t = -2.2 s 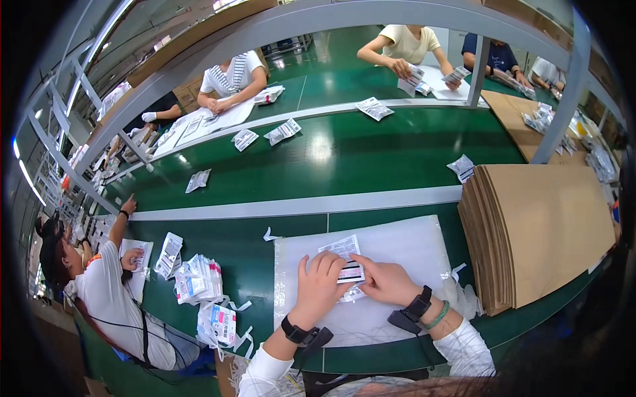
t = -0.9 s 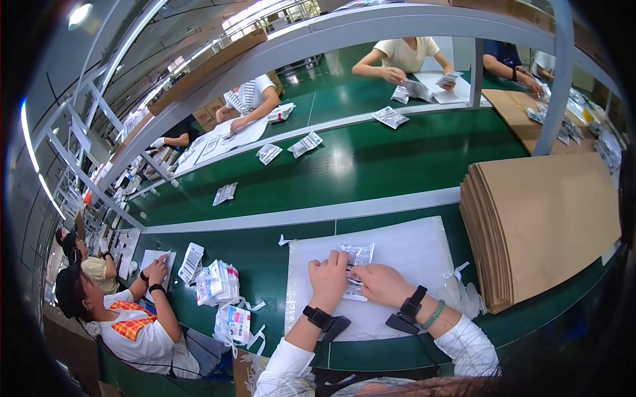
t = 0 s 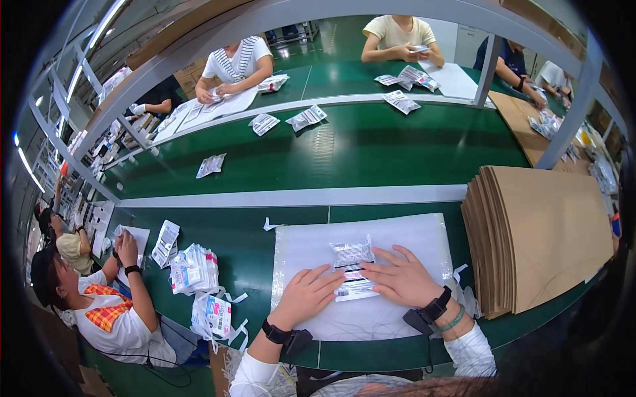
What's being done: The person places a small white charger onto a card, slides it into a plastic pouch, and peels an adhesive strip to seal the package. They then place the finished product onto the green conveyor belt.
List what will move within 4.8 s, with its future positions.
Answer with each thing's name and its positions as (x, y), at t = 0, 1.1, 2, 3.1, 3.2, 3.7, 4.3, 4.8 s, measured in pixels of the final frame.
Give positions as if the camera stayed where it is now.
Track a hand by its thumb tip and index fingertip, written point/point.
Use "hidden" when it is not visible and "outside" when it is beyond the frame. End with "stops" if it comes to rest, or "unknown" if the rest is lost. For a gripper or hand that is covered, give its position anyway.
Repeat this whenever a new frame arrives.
printed plastic charger pouch: (354, 270) (362, 265) (359, 275) (356, 273) (357, 274) (355, 274) (356, 270) (366, 265)
left hand: (334, 293)/(343, 277) (343, 307)/(352, 285) (356, 301)/(363, 281) (340, 298)/(341, 279) (340, 297)/(341, 279) (337, 290)/(338, 275) (314, 282)/(317, 277) (317, 277)/(317, 274)
right hand: (375, 287)/(367, 274) (352, 300)/(358, 294) (347, 272)/(339, 260) (380, 288)/(372, 267) (379, 288)/(372, 268) (377, 287)/(369, 269) (406, 271)/(393, 268) (381, 264)/(374, 240)

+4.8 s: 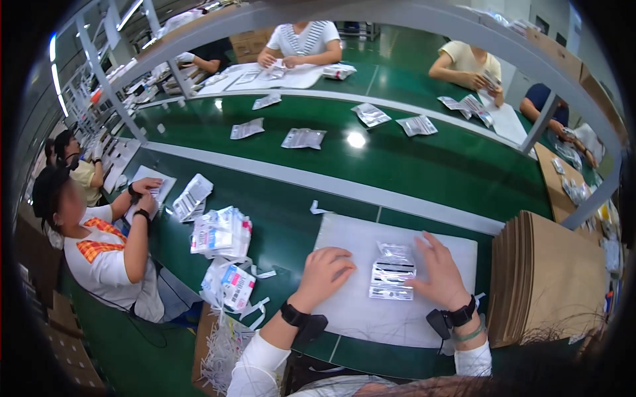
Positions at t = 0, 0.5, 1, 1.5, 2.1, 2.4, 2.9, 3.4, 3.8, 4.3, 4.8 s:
printed plastic charger pouch: (394, 271) (423, 167) stops
printed plastic charger pouch: (235, 288) (235, 288) (233, 281) (227, 278) (367, 255) (373, 260) (370, 261) stops
left hand: (349, 271)/(349, 267) (354, 270)/(355, 265) (252, 288)/(244, 282) (231, 275)/(231, 273) (343, 268)/(343, 259) (363, 279)/(370, 264) (366, 278)/(366, 264) (349, 304)/(360, 298) (346, 280)/(358, 271) (355, 267)/(362, 261) (350, 263)/(363, 254)
right hand: (414, 273)/(415, 248) (391, 248)/(394, 219) (383, 258)/(385, 231) (378, 257)/(380, 230) (381, 245)/(381, 225) (380, 250)/(379, 226) (378, 255)/(368, 243) (367, 279)/(356, 249) (368, 292)/(357, 243) (368, 290)/(359, 240) (368, 274)/(359, 242)

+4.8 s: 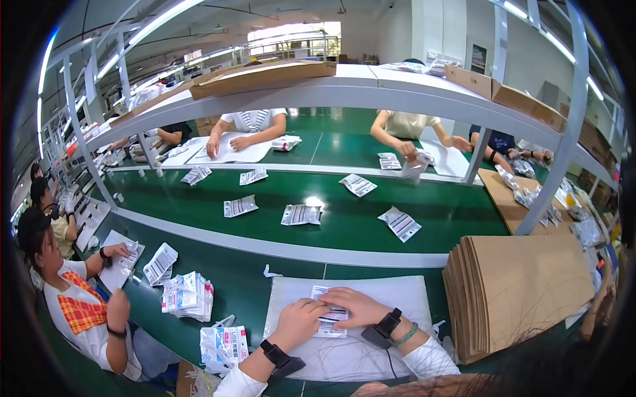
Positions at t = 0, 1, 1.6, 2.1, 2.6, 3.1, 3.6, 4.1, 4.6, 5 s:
printed plastic charger pouch: (330, 312) (330, 310) (328, 310) (324, 309) (320, 309) (316, 309) (311, 308) (307, 308) (303, 306) (299, 306)
left hand: (317, 318)/(327, 307) (317, 323)/(332, 307) (312, 322)/(318, 317) (309, 322)/(316, 315) (305, 322)/(315, 313) (302, 322)/(316, 310) unknown
right hand: (336, 325)/(321, 297) (343, 319)/(338, 311) (341, 324)/(342, 317) (337, 324)/(337, 316) (333, 324)/(330, 316) (326, 323)/(324, 315) (320, 323)/(320, 314) (316, 321)/(316, 314) (312, 319)/(312, 312) (309, 318)/(308, 313)

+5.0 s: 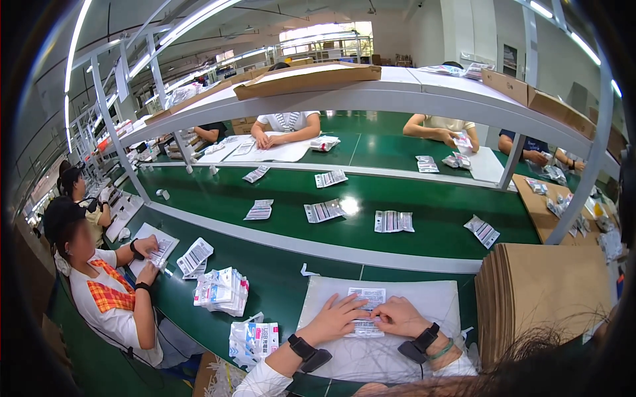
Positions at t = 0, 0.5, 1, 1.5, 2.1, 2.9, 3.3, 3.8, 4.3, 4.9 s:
printed plastic charger pouch: (366, 313) (363, 312) (358, 312) (354, 311) (349, 310) (346, 310) (345, 310) (344, 310) stops
left hand: (351, 324)/(367, 312) (348, 324)/(364, 312) (344, 324)/(360, 312) (339, 323)/(355, 311) (334, 322)/(350, 310) (331, 321)/(347, 311) (330, 321)/(346, 311) stops

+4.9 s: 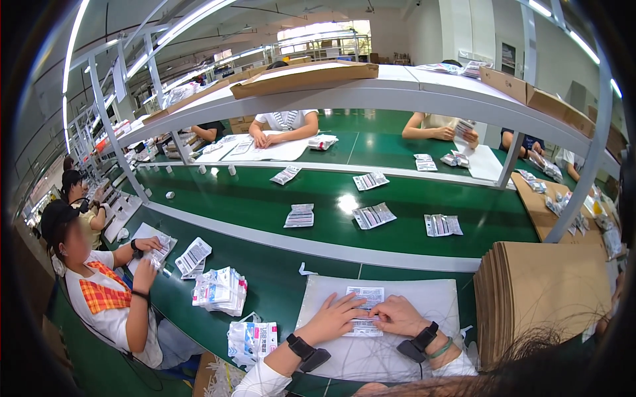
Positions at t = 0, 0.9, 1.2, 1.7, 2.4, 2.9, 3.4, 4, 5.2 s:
printed plastic charger pouch: (365, 312) (362, 313) (363, 315) (362, 315) (360, 315) (357, 316) (342, 315) (334, 309) (335, 309)
left hand: (351, 324)/(366, 311) (347, 325)/(363, 313) (348, 327)/(364, 315) (347, 327)/(363, 316) (344, 328)/(360, 316) (343, 330)/(359, 318) (330, 328)/(344, 319) (323, 319)/(335, 314) (327, 320)/(335, 314)
right hand: (375, 324)/(373, 318) (372, 327)/(370, 318) (373, 329)/(371, 320) (372, 328)/(370, 321) (371, 329)/(367, 321) (369, 330)/(367, 324) (351, 326)/(352, 323) (344, 326)/(351, 318) (348, 322)/(352, 315)

